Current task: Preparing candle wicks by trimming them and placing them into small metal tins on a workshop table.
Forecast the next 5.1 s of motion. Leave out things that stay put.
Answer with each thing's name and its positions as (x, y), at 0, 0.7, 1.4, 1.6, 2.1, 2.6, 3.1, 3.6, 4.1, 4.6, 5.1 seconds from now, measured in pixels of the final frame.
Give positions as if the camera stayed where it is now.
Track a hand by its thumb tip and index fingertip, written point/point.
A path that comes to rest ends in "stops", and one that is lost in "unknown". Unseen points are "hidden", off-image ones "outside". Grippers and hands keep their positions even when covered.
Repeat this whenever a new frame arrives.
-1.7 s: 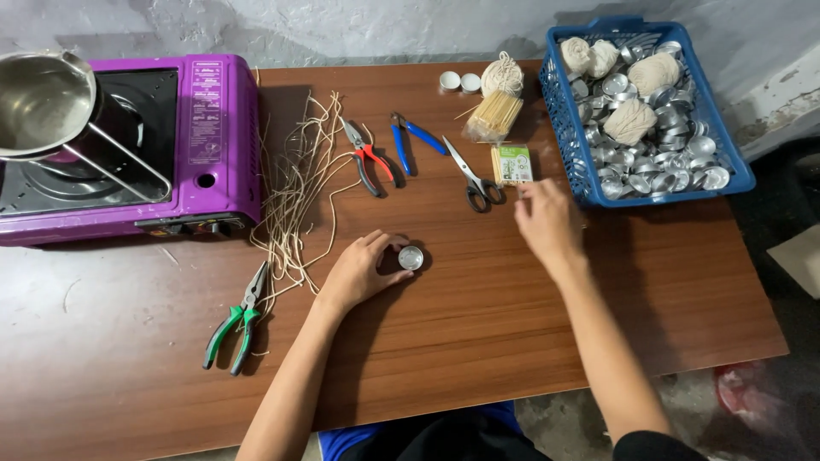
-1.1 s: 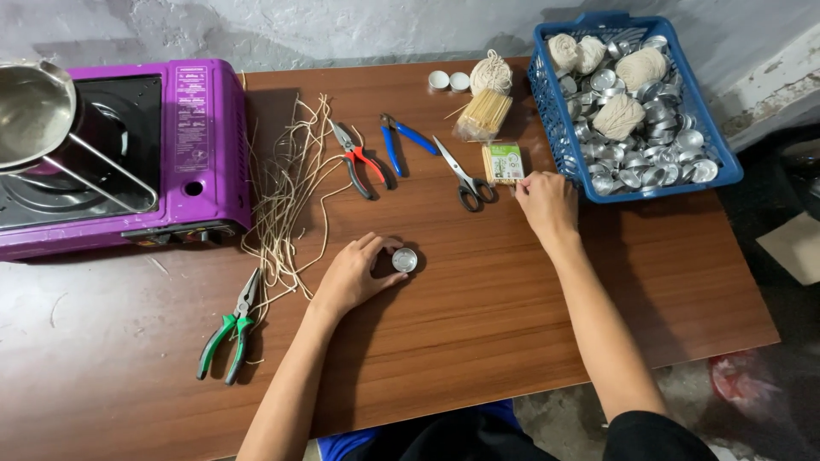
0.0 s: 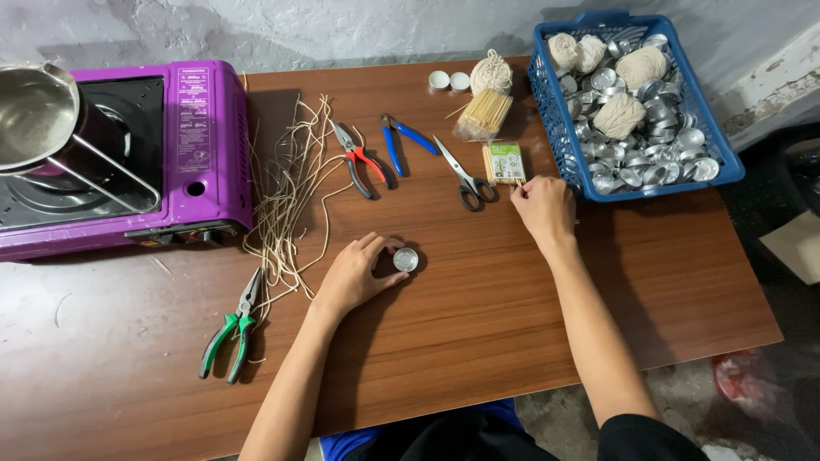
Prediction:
pair of wooden toothpicks: (520, 187) (526, 210) (450, 248) (446, 246) stops
left hand: (405, 279)/(402, 246) (405, 278)/(401, 244) (404, 279)/(402, 245) (402, 280)/(400, 245) (403, 281)/(398, 247) (344, 256)/(339, 244) (279, 259)/(275, 257) (278, 257)/(276, 258) (311, 269)/(319, 273) (248, 269)/(234, 246) (264, 255)/(258, 257)
right hand: (520, 194)/(523, 196) (536, 230)/(536, 236) (457, 261)/(460, 248) (454, 255)/(455, 246) stops

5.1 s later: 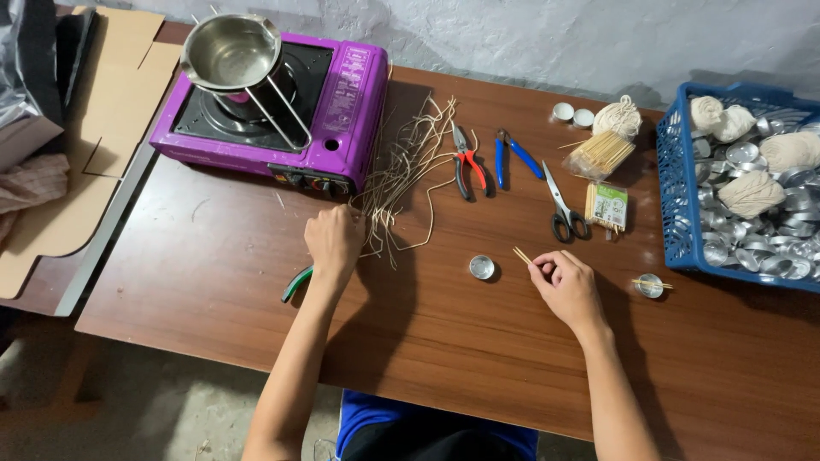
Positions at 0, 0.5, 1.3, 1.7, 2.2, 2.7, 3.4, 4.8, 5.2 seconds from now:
blue-handled cutters: (510, 154) (510, 154) (510, 154) (510, 154) (510, 154) (510, 151) (529, 147) (492, 262) (491, 262)
short piece of wick: hidden (367, 216) (407, 232) (430, 236) (470, 221) (460, 219) (455, 219) (486, 226) (486, 227)
left hand: (362, 219)/(356, 219) (362, 219)/(359, 214) (410, 237)/(413, 229) (430, 240)/(431, 235) (469, 223)/(470, 221) (456, 219)/(465, 222) (452, 218)/(458, 218) (478, 230)/(484, 233) (479, 229)/(483, 234)
right hand: (535, 270)/(537, 263) (534, 269)/(537, 265) (536, 267)/(538, 261) (536, 265)/(539, 258) (553, 230)/(567, 216) (500, 185)/(530, 156) (514, 150)/(528, 168) (482, 270)/(481, 278) (483, 272)/(477, 275)

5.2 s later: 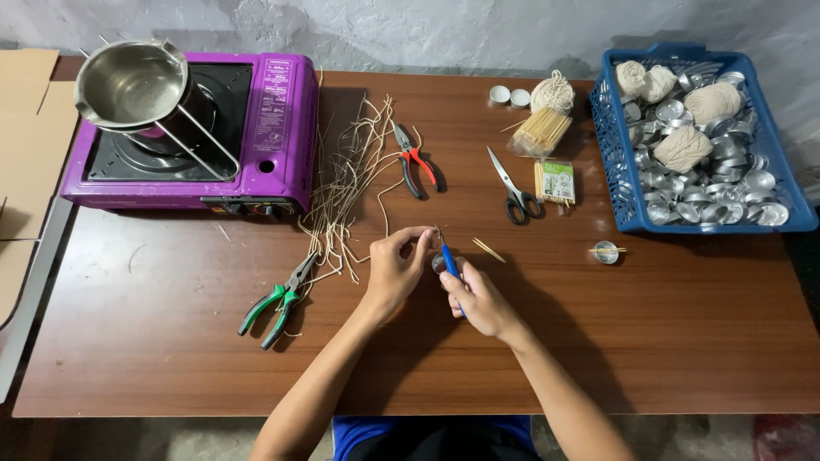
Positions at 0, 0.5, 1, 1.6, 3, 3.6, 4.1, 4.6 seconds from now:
blue-handled cutters: (450, 261) (451, 260) (457, 266) (460, 258) (464, 270) (460, 273) (471, 275) (477, 146)
short piece of wick: (437, 229) (436, 230) (437, 230) (445, 226) (440, 240) (443, 251) (426, 235) (413, 226)
left hand: (430, 232)/(435, 237) (430, 233)/(436, 233) (429, 232)/(435, 233) (390, 224)/(386, 225) (443, 251)/(447, 232) (446, 257)/(443, 253) (423, 238)/(425, 231) (410, 228)/(409, 222)
right hand: (443, 274)/(438, 277) (448, 275)/(442, 276) (455, 265)/(440, 268) (456, 268)/(447, 266) (461, 283)/(449, 275) (461, 284)/(448, 282) (473, 284)/(451, 272) (491, 151)/(487, 142)

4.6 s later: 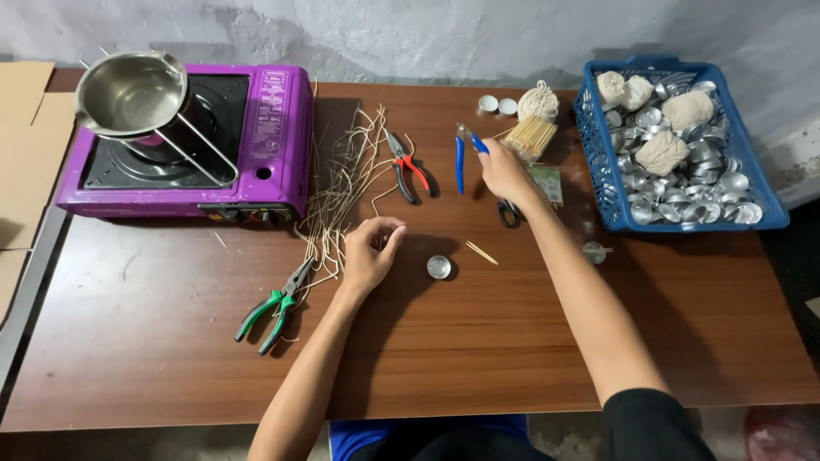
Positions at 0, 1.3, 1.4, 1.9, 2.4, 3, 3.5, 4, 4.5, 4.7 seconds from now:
pair of wooden toothpicks: (482, 252) (479, 248) (477, 252) (478, 252) (460, 254) (454, 259) (455, 255) (455, 252) stops
blue-handled cutters: (468, 150) (448, 148) stops
short piece of wick: (407, 228) (415, 234) (417, 233) (417, 231) (442, 245) (445, 253) (446, 252) (448, 252) hidden hidden
left hand: (405, 229)/(404, 224) (410, 233)/(413, 229) (412, 235)/(414, 228) (417, 235)/(417, 229) (444, 249)/(441, 240) (446, 254)/(445, 245) stops
right hand: (481, 155)/(476, 147) (489, 259)/(487, 250) (489, 258)/(489, 255) (487, 263)/(494, 264) (462, 270)/(462, 264) (455, 267)/(453, 259) (457, 261)/(453, 250) (456, 261)/(449, 243) (454, 262)/(447, 247) (451, 258)/(444, 250)

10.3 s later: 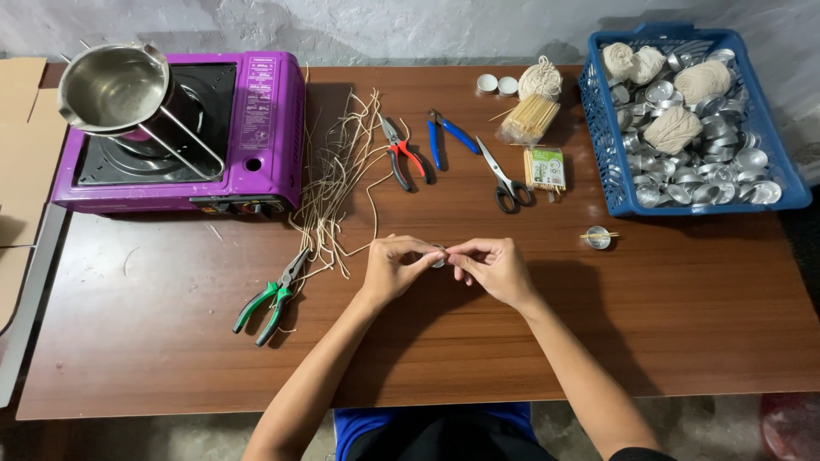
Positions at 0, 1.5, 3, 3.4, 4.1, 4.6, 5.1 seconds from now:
right hand: (449, 258)/(445, 252) (451, 253)/(447, 249) (451, 251)/(445, 251) (450, 252)/(442, 249) (449, 254)/(446, 244) (446, 258)/(447, 244) (441, 252)/(446, 234)

